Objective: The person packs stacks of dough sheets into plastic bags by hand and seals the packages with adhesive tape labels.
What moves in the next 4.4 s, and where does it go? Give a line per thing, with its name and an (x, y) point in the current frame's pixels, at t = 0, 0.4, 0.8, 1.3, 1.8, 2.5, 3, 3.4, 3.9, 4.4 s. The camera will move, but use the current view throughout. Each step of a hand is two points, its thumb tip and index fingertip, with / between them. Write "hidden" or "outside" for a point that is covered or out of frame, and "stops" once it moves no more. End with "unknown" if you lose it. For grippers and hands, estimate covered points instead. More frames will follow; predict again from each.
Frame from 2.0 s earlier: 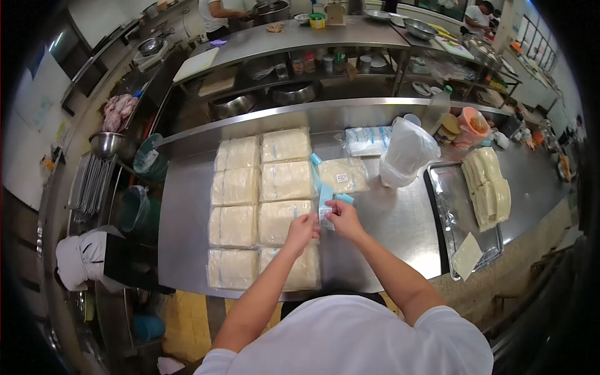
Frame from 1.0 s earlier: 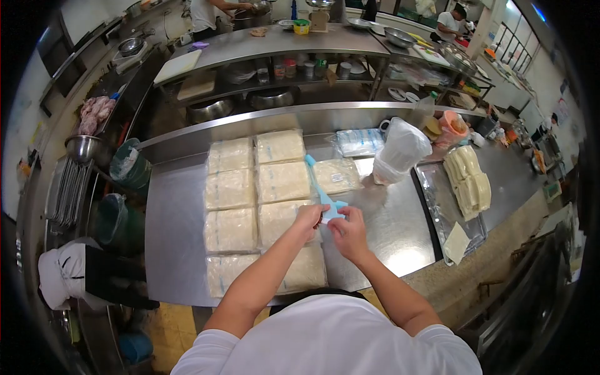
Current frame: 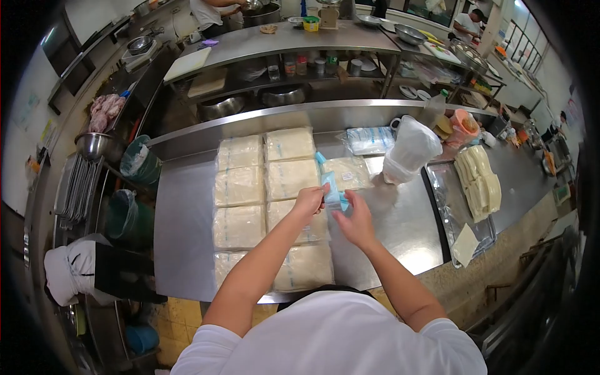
light blue label backing strip: (330, 189) (331, 191) (329, 198) (325, 211) (320, 199) (324, 193) (305, 187) (299, 195) (303, 181) (321, 190)
white printed label: hidden hidden (327, 218) (296, 176) stops
white printed label: hidden hidden hidden hidden hidden (328, 211) (308, 186) (290, 142) (295, 144) (295, 144)
left hand: (330, 184)/(327, 197) (331, 196)/(331, 204) (325, 209)/(331, 212) (321, 218)/(321, 233) (322, 210)/(322, 217) (327, 199)/(327, 212) (306, 200)/(307, 215) (300, 205)/(305, 214) (298, 182)/(302, 192) (329, 194)/(328, 206)
right hand: (339, 209)/(348, 194) (337, 210)/(337, 198) (333, 219)/(332, 215) (296, 174)/(300, 170) (326, 176)/(331, 167) (332, 214)/(332, 208) (312, 185)/(314, 184) (289, 141)/(294, 140) (314, 193)/(312, 183) (335, 211)/(335, 197)

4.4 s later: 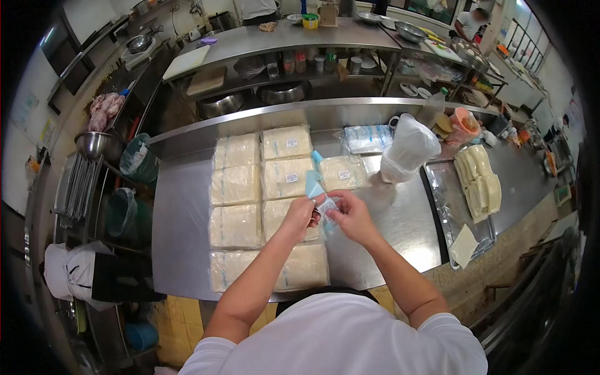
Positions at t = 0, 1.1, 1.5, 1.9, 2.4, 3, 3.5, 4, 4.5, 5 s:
light blue label backing strip: (315, 190) (329, 224) (326, 226) (326, 226) (332, 223) (331, 222) (334, 228) (315, 219) (310, 222) (324, 215)
white printed label: hidden hidden (329, 252) (329, 251) (333, 252) (333, 251) (334, 254) (313, 275) (294, 275) (294, 275)
left hand: (322, 194)/(322, 206) (333, 247)/(331, 258) (328, 240)/(327, 251) (330, 237)/(326, 251) (335, 238)/(331, 250) (334, 237)/(332, 249) (336, 238)/(331, 252) (315, 215)/(315, 230) (311, 218)/(309, 233) (326, 222)/(325, 233)
right hand: (328, 212)/(329, 197) (333, 260)/(336, 255) (329, 258)/(331, 246) (337, 260)/(331, 245) (338, 253)/(341, 249) (339, 252)/(338, 247) (340, 256)/(339, 254) (316, 275)/(316, 273) (296, 273)/(299, 266) (322, 249)/(324, 247)

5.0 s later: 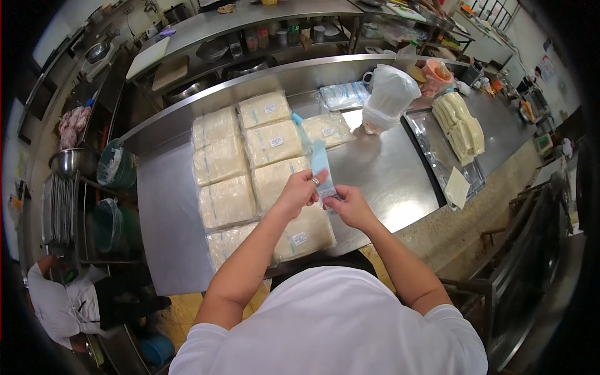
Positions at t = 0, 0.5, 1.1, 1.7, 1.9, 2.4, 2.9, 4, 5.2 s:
light blue label backing strip: (321, 166) (336, 184) (348, 173) (356, 194) (350, 192) (332, 186) (323, 190) (317, 180) (302, 190)
white printed label: hidden hidden hidden hidden hidden (341, 231) (331, 233) (297, 228) (239, 249)
left hand: (324, 172)/(324, 184) (322, 152)/(320, 164) (354, 178)/(357, 188) (372, 221)/(373, 227) (364, 219)/(366, 225) (336, 215)/(343, 224) (324, 218)/(332, 223) (325, 227)/(331, 231) (306, 202)/(314, 206)
right hand: (325, 201)/(326, 199) (362, 227)/(363, 226) (372, 197)/(373, 184) (375, 229)/(378, 218) (371, 230)/(374, 217) (345, 228)/(342, 220) (331, 230)/(331, 221) (300, 229)/(302, 227) (321, 222)/(327, 209)

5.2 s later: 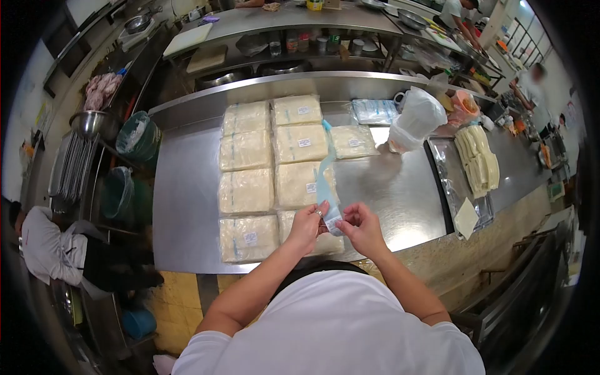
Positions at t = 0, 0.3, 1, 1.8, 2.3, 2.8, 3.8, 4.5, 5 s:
light blue label backing strip: (324, 190) (329, 191) (296, 192) (307, 184) (293, 175) (325, 168) (297, 168) (309, 176) (304, 180)
white printed label: (335, 225) (335, 226) (303, 224) (247, 189) stops
white printed label: hidden hidden hidden hidden (308, 205) (333, 203) (302, 204) (314, 214) (313, 217)
left hand: (326, 203)/(332, 208) (331, 212)/(336, 220) (299, 210)/(305, 214) (306, 223)/(311, 227) (299, 187)/(304, 194) (328, 188)/(331, 196) (296, 194)/(303, 198) (310, 202)/(313, 211) (306, 204)/(310, 214)
right hand: (337, 224)/(345, 213) (339, 223)/(339, 210) (304, 221)/(300, 215) (250, 180)/(255, 173) (314, 206)/(315, 200) (336, 202)/(336, 189) (303, 202)/(301, 195) (318, 213)/(316, 208) (317, 217)/(316, 214)

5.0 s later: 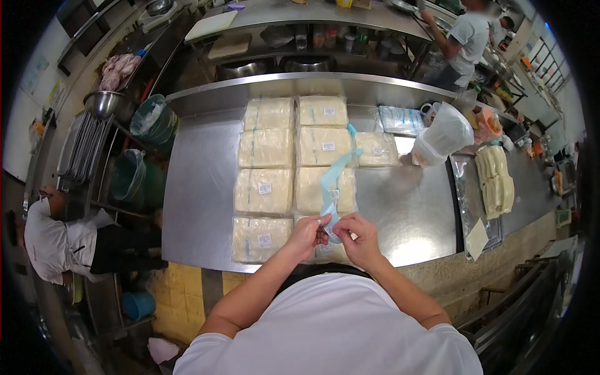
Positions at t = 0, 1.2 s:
light blue label backing strip: (328, 190) (318, 173)
white printed label: (334, 231) (260, 146)
right hand: (339, 230)/(338, 228) (265, 138)/(273, 128)

